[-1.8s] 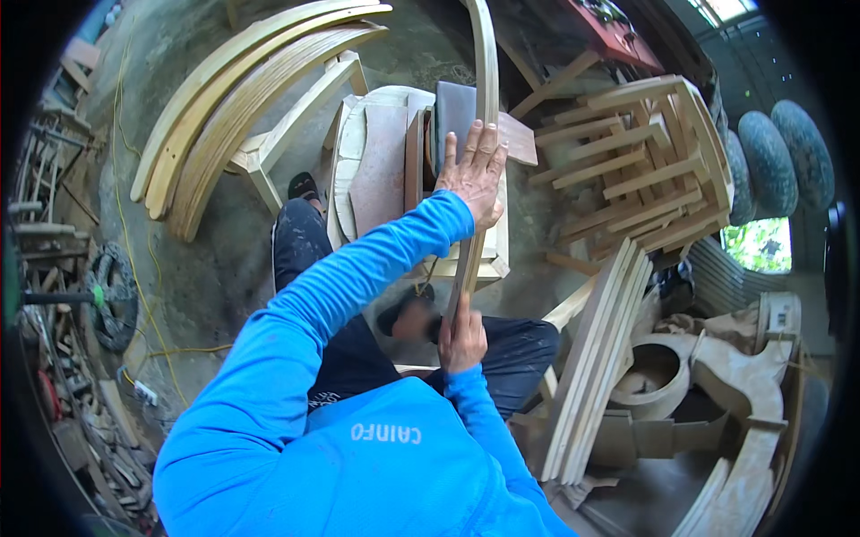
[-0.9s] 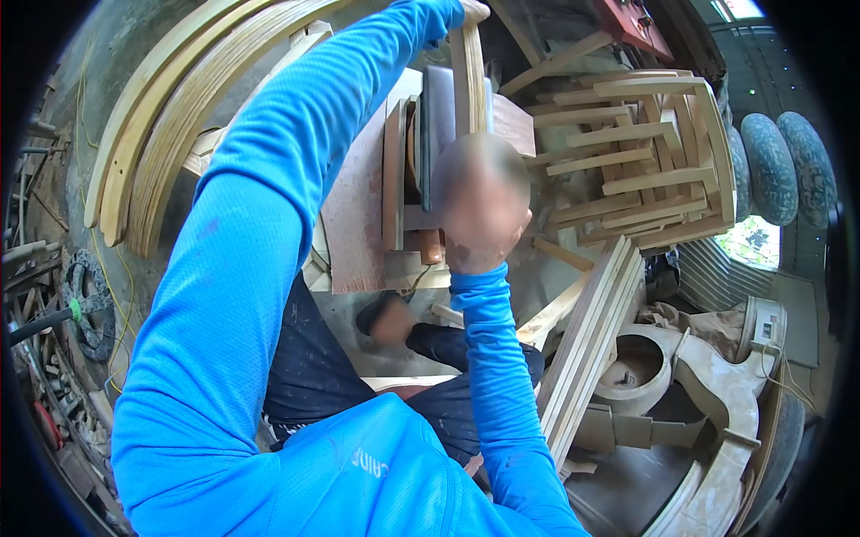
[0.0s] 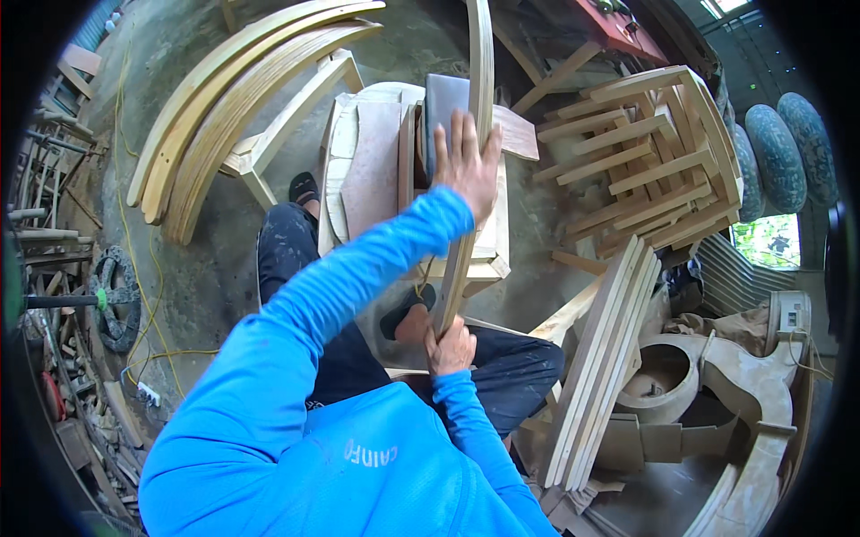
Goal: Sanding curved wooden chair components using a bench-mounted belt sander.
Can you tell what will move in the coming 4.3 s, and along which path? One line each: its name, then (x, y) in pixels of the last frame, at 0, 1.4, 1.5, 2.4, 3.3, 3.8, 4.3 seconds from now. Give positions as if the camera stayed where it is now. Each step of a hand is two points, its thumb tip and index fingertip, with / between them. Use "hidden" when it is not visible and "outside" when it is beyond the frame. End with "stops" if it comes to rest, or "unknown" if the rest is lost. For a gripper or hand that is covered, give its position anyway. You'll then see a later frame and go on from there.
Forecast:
curved wooden chair rail: (481, 110) (471, 71) (468, 84) (550, 136) (653, 183) (643, 231) (639, 345)
left hand: (488, 168)/(494, 126) (482, 38)/(475, 20) (481, 59)/(471, 22) (261, 255)/(226, 229) (365, 415)/(362, 402) (287, 435)/(286, 425) (212, 282)/(214, 276)
right hand: (430, 327)/(448, 316) (462, 181)/(490, 156) (455, 208)/(483, 182) (471, 332)/(476, 335) (544, 272)/(556, 255) (527, 315)/(546, 291) (518, 480)/(529, 433)

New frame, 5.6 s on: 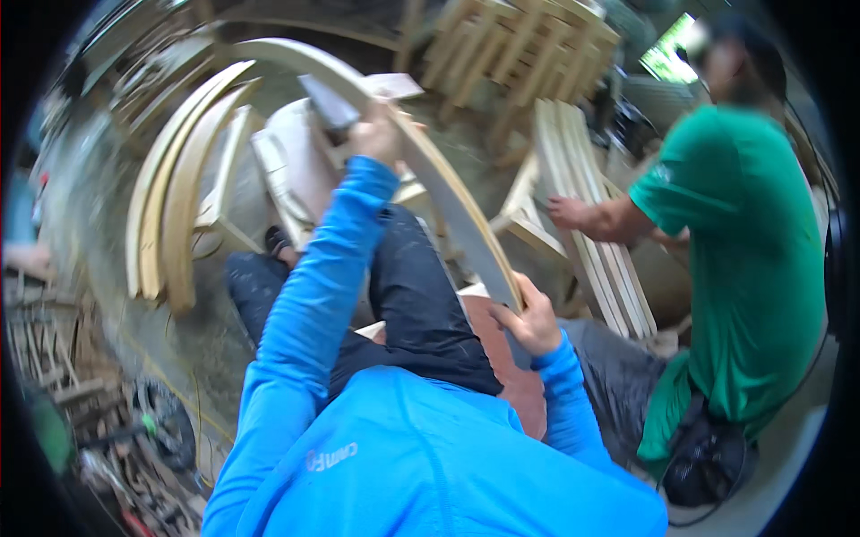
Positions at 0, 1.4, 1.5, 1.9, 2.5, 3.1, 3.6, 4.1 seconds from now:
curved wooden chair rail: (410, 141) (282, 66) (335, 57) (306, 48) (333, 84) (324, 61) (330, 83) (340, 124)
left hand: (378, 93)/(391, 104) (273, 63)/(267, 55) (340, 46)/(318, 40) (315, 41)/(292, 35) (361, 107)/(338, 76) (335, 56)/(313, 30) (339, 81)/(318, 58) (353, 134)/(309, 111)
right hand: (486, 313)/(487, 277) (334, 114)/(335, 91) (366, 98)/(368, 77) (320, 67)/(327, 57) (385, 192)/(393, 164) (351, 127)/(359, 99) (359, 146)/(366, 119) (420, 263)/(421, 236)

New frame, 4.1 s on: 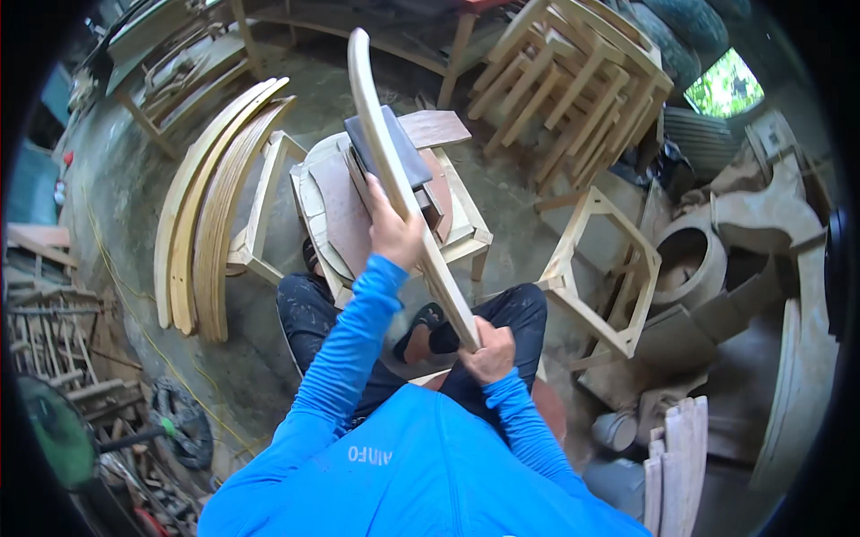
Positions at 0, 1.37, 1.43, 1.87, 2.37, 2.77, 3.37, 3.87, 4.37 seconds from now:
curved wooden chair rail: (400, 195) (528, 274) (524, 273) (439, 201) (474, 1) (424, 3) (431, 4) (509, 148) (524, 67)
left hand: (414, 209)/(366, 175) (440, 178)/(465, 192) (419, 165)/(443, 177) (341, 62)/(365, 83) (443, 132)/(435, 60) (423, 133)/(409, 116) (405, 114)/(393, 97) (436, 148)/(431, 123) (464, 134)/(446, 124)
right hand: (465, 344)/(471, 320) (637, 368)/(644, 344) (636, 374)/(644, 343) (599, 344)/(632, 312) (446, 64)/(453, 41) (384, 56)/(395, 47) (381, 51)/(391, 42) (591, 123)/(583, 134) outside

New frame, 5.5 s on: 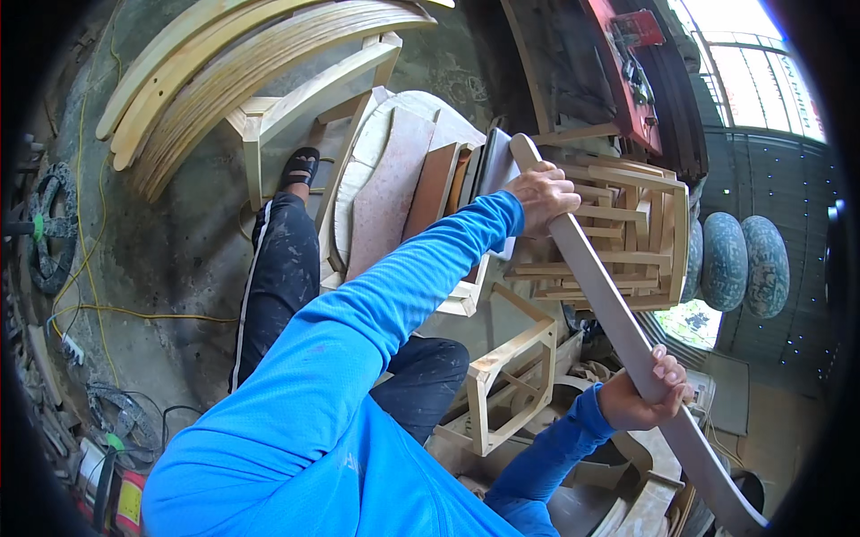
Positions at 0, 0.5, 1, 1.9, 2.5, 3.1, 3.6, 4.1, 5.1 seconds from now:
curved wooden chair rail: (615, 315) (651, 173) (665, 219) (529, 357) (496, 384) (493, 368) (492, 300) (487, 306) (502, 256)
left hand: (559, 221)/(568, 210) (600, 214)/(586, 191) (595, 265)/(590, 234) (526, 214)/(531, 185) (506, 218)/(518, 185) (514, 192)/(527, 166) (521, 143)/(533, 114) (516, 175)/(531, 138) (515, 158)/(531, 120)
right hand: (692, 385)/(679, 389) (736, 97)/(729, 94) (751, 147)/(744, 134) (539, 448)/(552, 448) (496, 513)/(509, 495) outside/(496, 521) (473, 437)/(491, 422) (489, 476)/(491, 432) (462, 482)/(483, 468)

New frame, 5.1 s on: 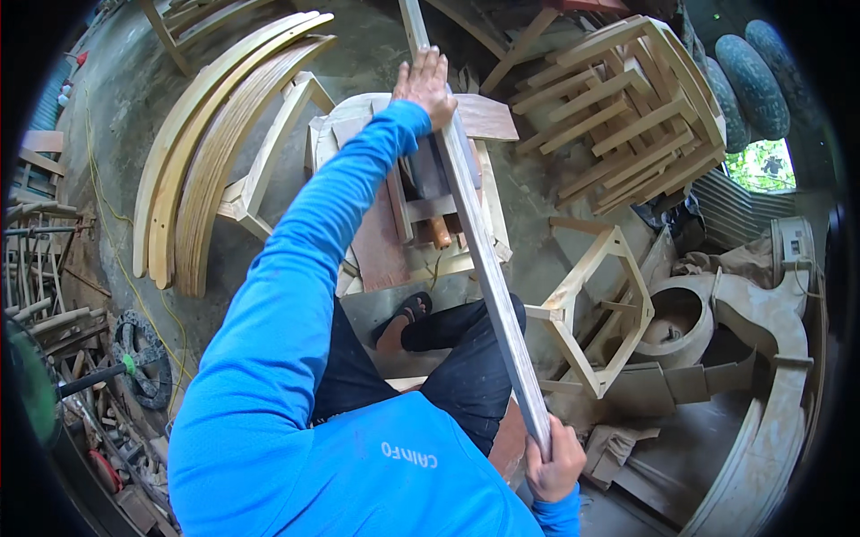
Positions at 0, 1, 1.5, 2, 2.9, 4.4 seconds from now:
curved wooden chair rail: (464, 188) (423, 34) (410, 42) (453, 184) (450, 124) (458, 172)
left hand: (449, 95)/(440, 55) outside outside (458, 146)/(448, 102) (458, 90)/(444, 52) (467, 156)/(459, 122)
right hand: (532, 437)/(549, 417) (439, 152)/(460, 125) (433, 175)/(455, 143) (503, 383)/(520, 355) (502, 318)/(519, 284) (504, 375)/(522, 342)

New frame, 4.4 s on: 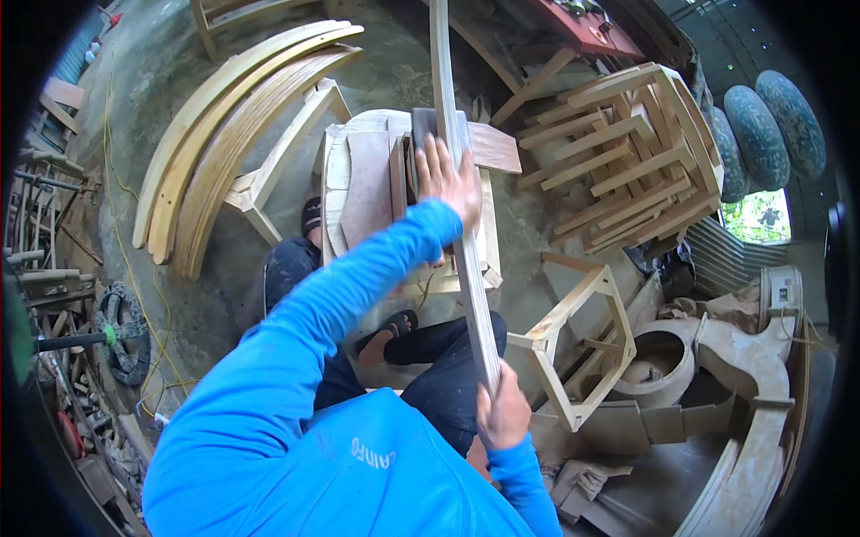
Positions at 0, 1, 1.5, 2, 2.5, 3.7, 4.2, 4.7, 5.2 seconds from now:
curved wooden chair rail: (457, 195) (474, 265) (449, 110) (483, 343) (477, 289) (483, 285) (435, 147) (484, 306) (464, 166)
left hand: (466, 182)/(463, 148) (502, 310)/(483, 244) (474, 118)/(464, 93) (470, 232)/(475, 208) (463, 180)/(465, 142) (483, 297)/(487, 254) (442, 127)/(437, 94) (489, 253)/(492, 202) (485, 170)/(477, 135)
right hand: (481, 393)/(500, 363) (533, 468)/(549, 429) (494, 214)/(505, 172) (562, 534)/(572, 501) (559, 482)/(570, 446) (504, 466)/(522, 437) (459, 295)/(471, 247) (493, 507)/(511, 486) (466, 293)/(464, 296)

